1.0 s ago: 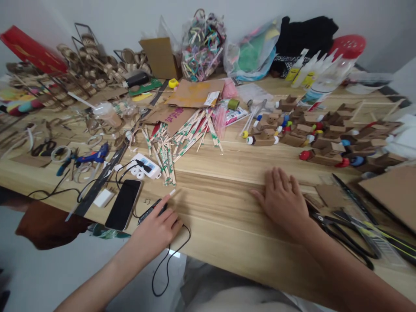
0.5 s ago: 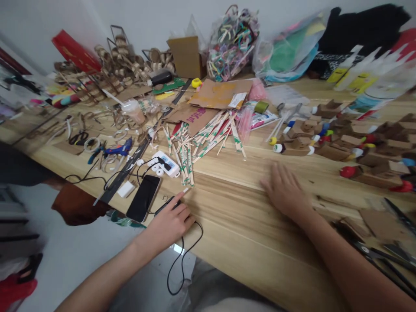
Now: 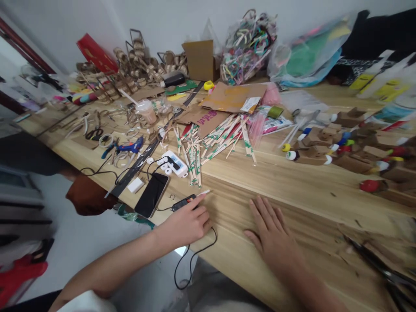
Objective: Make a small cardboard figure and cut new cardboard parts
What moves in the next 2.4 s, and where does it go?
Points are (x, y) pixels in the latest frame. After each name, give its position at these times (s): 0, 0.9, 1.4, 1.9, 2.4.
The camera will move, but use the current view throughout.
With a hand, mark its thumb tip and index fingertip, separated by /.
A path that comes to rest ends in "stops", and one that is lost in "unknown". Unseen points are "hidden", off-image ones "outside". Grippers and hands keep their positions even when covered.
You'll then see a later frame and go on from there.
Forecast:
black hot glue gun: (185, 203) (213, 199) (196, 190) (199, 197) (199, 197)
left hand: (208, 220)/(205, 223) (221, 228)/(218, 227) (203, 213)/(210, 215) (258, 213)/(260, 189) (358, 239)/(305, 206)
right hand: (248, 227)/(254, 202) (253, 226)/(253, 198) (254, 223)/(253, 196) (351, 213)/(279, 180) (412, 237)/(297, 180)

